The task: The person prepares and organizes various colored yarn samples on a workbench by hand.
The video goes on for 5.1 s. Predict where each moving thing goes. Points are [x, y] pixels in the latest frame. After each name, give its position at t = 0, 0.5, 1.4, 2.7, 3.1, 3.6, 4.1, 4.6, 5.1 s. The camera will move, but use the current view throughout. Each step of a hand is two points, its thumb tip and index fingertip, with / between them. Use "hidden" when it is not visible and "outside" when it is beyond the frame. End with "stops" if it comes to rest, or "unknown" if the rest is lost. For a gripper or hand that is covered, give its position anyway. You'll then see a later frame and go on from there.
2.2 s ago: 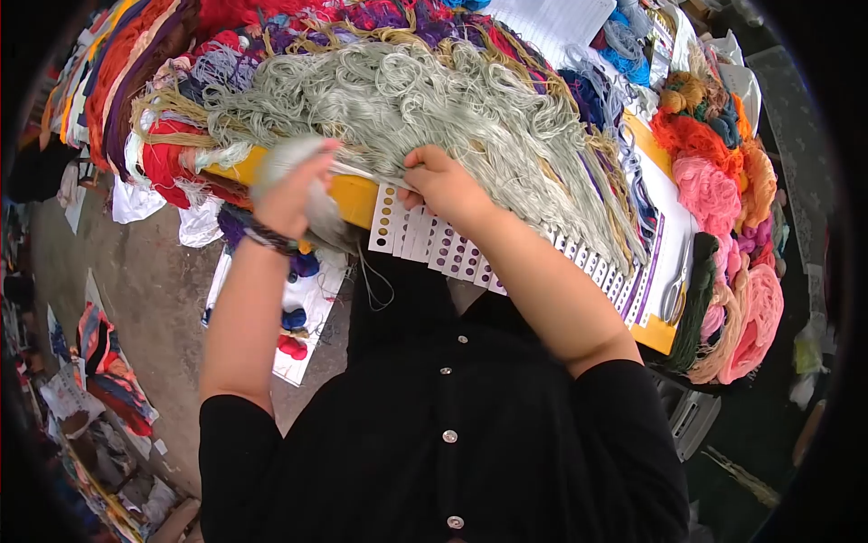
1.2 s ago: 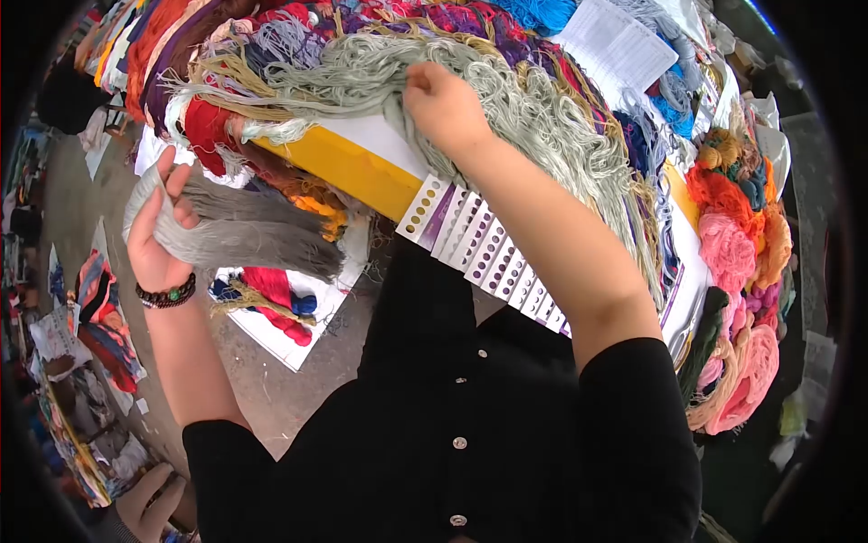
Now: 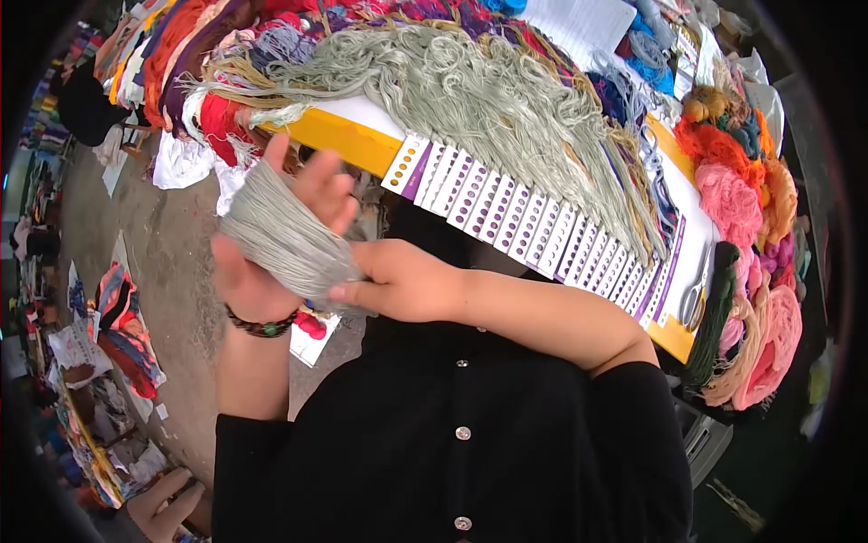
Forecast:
grey yarn skein: [285, 238] [337, 253] [333, 257] [349, 246] [324, 257] [289, 240] [383, 129] [392, 131] [397, 134]
thin bunch of grey threads: hidden hidden [388, 243] [427, 223] [524, 201] [544, 196] [553, 193] stops
left hand: [246, 246]/[310, 151] [397, 263]/[402, 212] [379, 245]/[403, 231] [394, 247]/[406, 217] [268, 233]/[270, 204] [272, 206]/[305, 171] [426, 133]/[432, 141] [436, 146]/[438, 142] [444, 146]/[450, 131]
right hand: [337, 299]/[335, 279] [396, 244]/[390, 253] [404, 257]/[384, 246] [412, 239]/[402, 240] [698, 142]/[686, 154] [665, 119]/[660, 109] [452, 149]/[449, 165] [449, 143]/[451, 158] [467, 140]/[459, 136]

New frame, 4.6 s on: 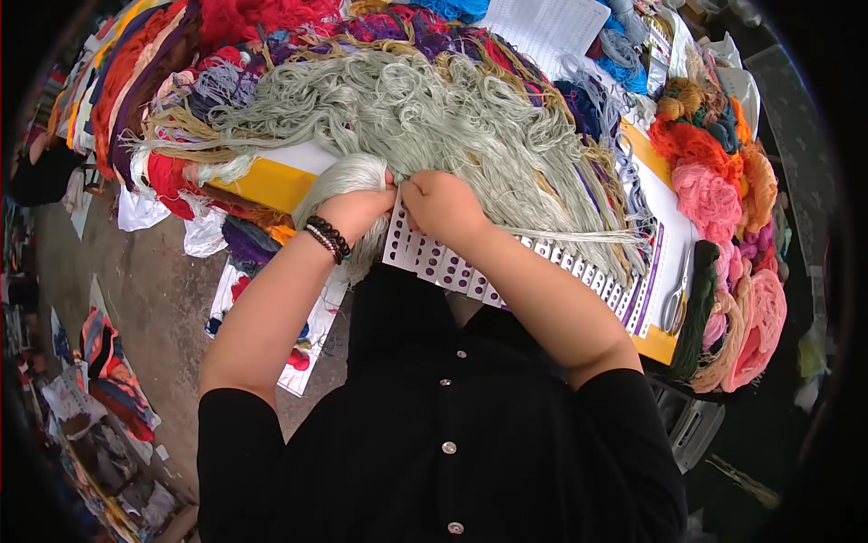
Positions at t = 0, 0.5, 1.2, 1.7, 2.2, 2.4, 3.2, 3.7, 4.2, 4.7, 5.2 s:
grey yarn skein: [347, 181] [352, 191] [260, 232] [337, 296] [342, 319] [336, 320] [341, 319] [330, 330] [277, 309] [358, 186] [366, 179]
thin bunch of grey threads: [529, 233] [526, 233] [358, 171] hidden hidden hidden hidden hidden hidden hidden hidden
thin bunch of grey threads: hidden hidden hidden hidden hidden hidden [414, 297] [435, 284] [676, 247] [553, 244] [547, 241]
left hand: [397, 193]/[398, 187] [405, 199]/[410, 179] [245, 204]/[253, 174] [382, 313]/[395, 262] [392, 327]/[402, 283] [384, 325]/[396, 288] [391, 329]/[399, 281] [314, 306]/[318, 269] [218, 291]/[222, 264] [403, 189]/[408, 190] [416, 197]/[415, 184]
right hand: [410, 191]/[414, 206] [430, 188]/[421, 181] [406, 211]/[404, 204] [396, 300]/[386, 300] [399, 321]/[389, 319] [401, 323]/[392, 318] [404, 322]/[401, 329] [522, 261]/[510, 260] [785, 186]/[780, 174] [432, 205]/[427, 220] [431, 199]/[432, 213]

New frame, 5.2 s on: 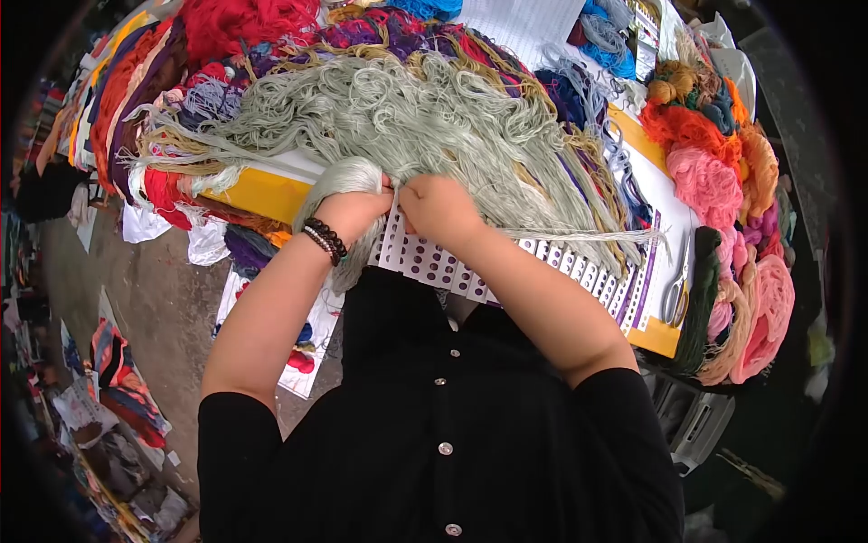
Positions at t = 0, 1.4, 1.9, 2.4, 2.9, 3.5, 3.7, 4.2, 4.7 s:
grey yarn skein: [345, 182] [297, 268] [326, 305] [332, 319] [331, 321] [319, 325] [268, 306] [68, 174] [200, 108]
thin bunch of grey threads: hidden hidden hidden hidden [379, 304] [399, 286] [532, 289] [512, 203] [475, 190]
left hand: [394, 197]/[394, 184] [322, 262]/[338, 231] [373, 315]/[389, 275] [382, 326]/[395, 285] [383, 332]/[391, 287] [338, 314]/[347, 291] [191, 294]/[195, 263] unknown
right hand: [408, 198]/[410, 211] [379, 255]/[375, 250] [390, 309]/[377, 305] [390, 321]/[382, 323] [386, 327]/[378, 327] [441, 290]/[440, 292] [768, 237]/[750, 239] [799, 221]/[799, 221] [613, 198]/[608, 193]

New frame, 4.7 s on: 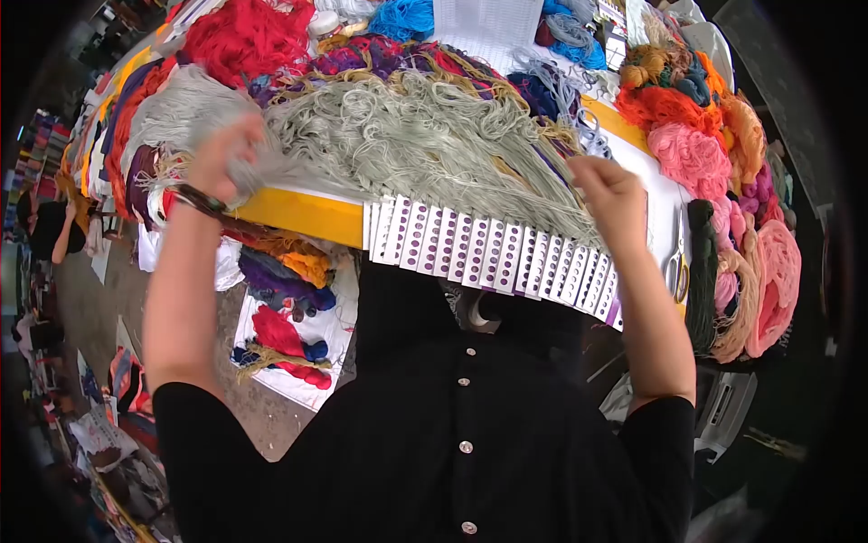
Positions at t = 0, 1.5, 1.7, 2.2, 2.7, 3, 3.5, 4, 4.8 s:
grey yarn skein: [214, 129] [211, 155] [218, 148] [187, 137] [230, 132] [270, 159] [278, 155] [289, 153] [309, 162]
thin bunch of grey threads: [448, 176] [672, 201] [726, 254] [671, 213] [599, 219] [532, 225] stops
left hand: [247, 121]/[257, 118] [245, 164]/[262, 166] [246, 168]/[261, 168] [111, 124]/[118, 114] [273, 125]/[285, 128] [375, 190]/[384, 199] [383, 183]/[388, 195] [401, 198]/[400, 191] [407, 209]/[417, 184]
right hand: [577, 168]/[574, 166] [773, 156]/[775, 152] [816, 227]/[818, 230] [743, 179]/[739, 178] [577, 181]/[568, 180] [414, 205]/[415, 217] [416, 201]/[416, 217] [415, 197]/[418, 212] [431, 188]/[426, 183]

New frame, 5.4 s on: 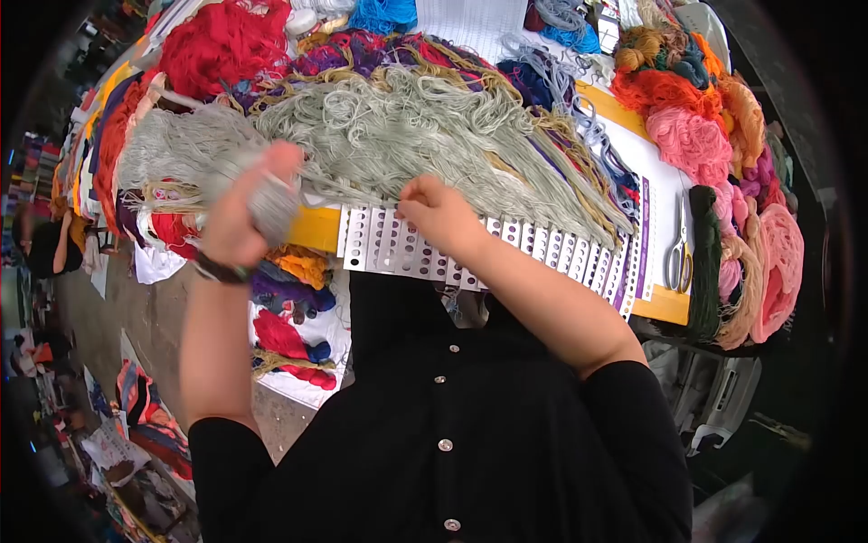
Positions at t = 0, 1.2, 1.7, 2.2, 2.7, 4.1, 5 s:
grey yarn skein: [237, 170] [315, 232] [331, 236] [331, 234] [329, 233] [321, 203] [346, 191]
thin bunch of grey threads: hidden hidden [418, 225] [422, 225] [414, 224] [539, 224] [540, 229]
left hand: [263, 171]/[277, 151] [368, 250]/[385, 215] [389, 256]/[405, 217] [390, 253]/[408, 223] [381, 230]/[401, 222] [390, 203]/[400, 211] [412, 196]/[414, 189]
right hand: [407, 209]/[405, 204] [438, 212]/[425, 219] [407, 242]/[400, 248] [410, 244]/[405, 250] [406, 242]/[404, 245] [425, 211]/[428, 227] [437, 204]/[431, 201]

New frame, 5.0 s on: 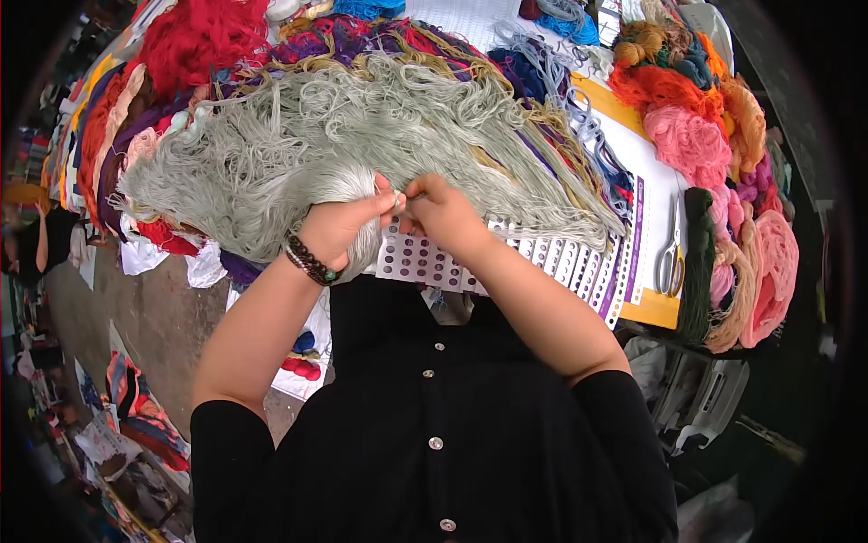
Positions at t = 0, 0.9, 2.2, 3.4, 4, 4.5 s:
grey yarn skein: [319, 190] [253, 213] [298, 265] [317, 256] [313, 254] [232, 205]
thin bunch of grey threads: [526, 232] [356, 198] hidden hidden hidden hidden
thin bunch of grey threads: hidden hidden hidden [420, 248] [421, 245] [500, 166]
left hand: [389, 195]/[392, 187] [286, 202]/[310, 180] [351, 280]/[371, 240] [376, 276]/[392, 238] [373, 257]/[385, 246] [154, 175]/[163, 164]
right hand: [417, 202]/[411, 198] [401, 216]/[397, 218] [436, 247]/[423, 253] [401, 274]/[396, 277] [398, 272]/[391, 272] [739, 206]/[727, 209]

